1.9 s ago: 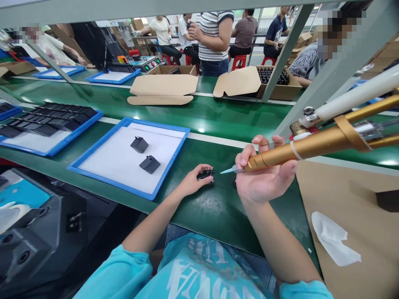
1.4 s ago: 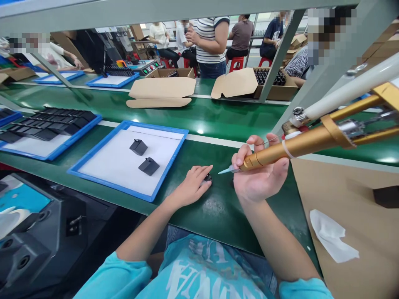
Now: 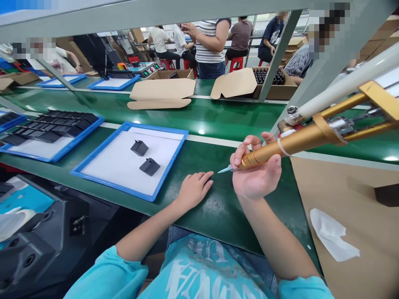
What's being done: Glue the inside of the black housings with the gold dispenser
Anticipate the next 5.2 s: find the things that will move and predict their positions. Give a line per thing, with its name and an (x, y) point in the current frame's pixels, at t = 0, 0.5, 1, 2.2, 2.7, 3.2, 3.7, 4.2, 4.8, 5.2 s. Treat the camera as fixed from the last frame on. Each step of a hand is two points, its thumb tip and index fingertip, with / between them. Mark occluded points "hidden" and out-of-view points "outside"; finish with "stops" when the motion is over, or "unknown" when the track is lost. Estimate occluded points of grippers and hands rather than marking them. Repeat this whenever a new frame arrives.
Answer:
gold glue dispenser: (302, 139) (302, 139) (302, 138) (306, 133) (305, 134) (305, 133) (307, 131) stops
right hand: (276, 155)/(264, 137) (276, 155)/(265, 137) (273, 154)/(263, 138) (274, 148)/(265, 136) (274, 147)/(266, 134) (275, 145)/(269, 133) stops

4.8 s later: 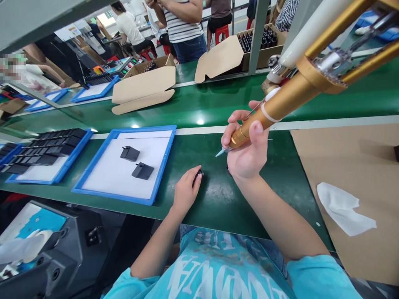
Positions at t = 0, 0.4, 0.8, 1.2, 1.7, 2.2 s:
gold glue dispenser: (290, 95) (290, 94) (289, 95) (292, 99) (278, 108) (274, 113)
black plastic housing: (198, 175) (201, 176) (201, 175) (202, 176) (140, 169) (135, 152)
black plastic housing: (142, 171) (142, 171) (142, 171) (142, 171) (142, 171) (138, 155)
left hand: (199, 176)/(201, 167) (204, 176)/(201, 166) (204, 175)/(202, 166) (204, 176)/(203, 168) (152, 173)/(148, 165) (147, 154)/(142, 145)

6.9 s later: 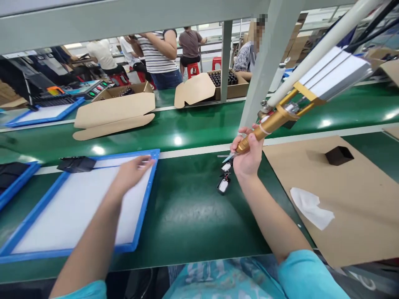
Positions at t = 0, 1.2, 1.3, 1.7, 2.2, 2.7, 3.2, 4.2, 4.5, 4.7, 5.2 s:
gold glue dispenser: (279, 119) (267, 139) (266, 140) (267, 141) (268, 141) (267, 144) (268, 142) (266, 136) stops
black plastic housing: (223, 184) (197, 194) (194, 193) (192, 195) (193, 194) (205, 193) (203, 191) (192, 190) (194, 193) (192, 193) (193, 201)
left hand: (157, 160)/(151, 161) (203, 194)/(197, 184) (201, 194)/(195, 183) (199, 195)/(193, 185) (201, 194)/(195, 184) (213, 193)/(206, 180) (211, 192)/(203, 181) (197, 190)/(200, 181) (195, 195)/(199, 178) (195, 194)/(196, 183) (199, 198)/(199, 193)
right hand: (251, 134)/(254, 128) (241, 159)/(229, 148) (241, 160)/(230, 148) (243, 160)/(231, 153) (246, 162)/(232, 147) (249, 168)/(229, 153) (249, 166)/(232, 149) (250, 156)/(236, 142) stops

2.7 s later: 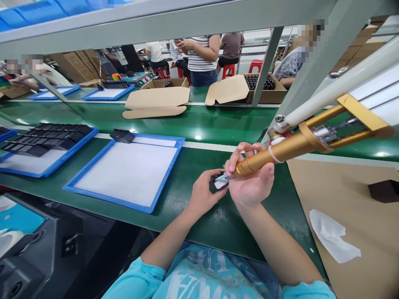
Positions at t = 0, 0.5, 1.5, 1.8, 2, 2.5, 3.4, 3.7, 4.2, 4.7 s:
gold glue dispenser: (294, 145) (295, 144) (295, 139) (294, 139) (295, 139) (294, 139) (294, 136) (295, 137) (298, 135) (303, 132)
black plastic housing: (219, 181) (218, 179) (207, 178) (208, 180) (206, 180) (206, 188) (195, 179) (182, 167) (153, 154) (153, 154)
black plastic housing: hidden (242, 130) (242, 130) (242, 130) (242, 130) (242, 130) (242, 130) (242, 130) (242, 130) (206, 119)
left hand: (225, 186)/(222, 173) (223, 185)/(218, 173) (210, 181)/(215, 174) (208, 184)/(214, 171) (207, 183)/(211, 174) (211, 189)/(211, 184) (192, 167)/(198, 160) (177, 156)/(179, 148) (175, 137)/(166, 121) (203, 136)/(197, 122)
right hand: (270, 163)/(253, 149) (270, 161)/(256, 146) (274, 154)/(261, 141) (273, 153)/(261, 140) (273, 153)/(260, 140) (273, 153)/(260, 141) (273, 150)/(262, 139) (275, 149)/(267, 142) (276, 148)/(265, 141) (277, 144)/(268, 140)

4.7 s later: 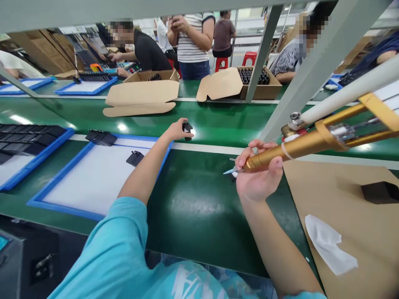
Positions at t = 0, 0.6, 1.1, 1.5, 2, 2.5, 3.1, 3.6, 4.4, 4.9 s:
gold glue dispenser: (308, 144) (305, 146) (305, 151) (303, 168) (304, 168) (306, 171) (306, 179) (302, 165) (300, 161) (301, 160)
black plastic housing: (188, 130) (203, 209) (205, 212) (192, 202) (192, 201) (198, 199) (208, 197) (193, 202) (188, 199) (190, 197)
left hand: (193, 137)/(187, 122) (208, 216)/(209, 189) (212, 216)/(209, 200) (204, 198)/(200, 182) (204, 200)/(199, 184) (208, 198)/(205, 183) (217, 200)/(211, 184) (200, 203)/(205, 188) (199, 197)/(193, 177) (195, 198)/(194, 182)
right hand: (277, 156)/(265, 149) (276, 158)/(261, 151) (271, 165)/(264, 150) (264, 184)/(247, 163) (266, 183)/(247, 168) (273, 191)/(248, 164) (270, 198)/(245, 171) (276, 182)/(253, 157) (274, 177)/(254, 154) (275, 176)/(255, 153)

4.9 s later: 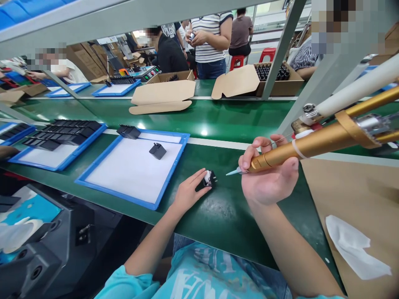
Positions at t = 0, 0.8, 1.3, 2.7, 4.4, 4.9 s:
gold glue dispenser: (322, 141) (323, 141) (323, 140) (323, 138) (292, 141) (314, 135)
black plastic housing: (208, 179) (210, 179) (211, 181) (211, 184) (166, 154) (166, 154)
left hand: (209, 187)/(209, 172) (208, 189)/(208, 176) (217, 183)/(222, 179) (213, 189)/(217, 178) unknown
right hand: (294, 157)/(274, 138) (294, 156)/(273, 139) (294, 155)/(273, 140) (289, 153)/(272, 140) (277, 155)/(259, 140) (282, 147)/(274, 140)

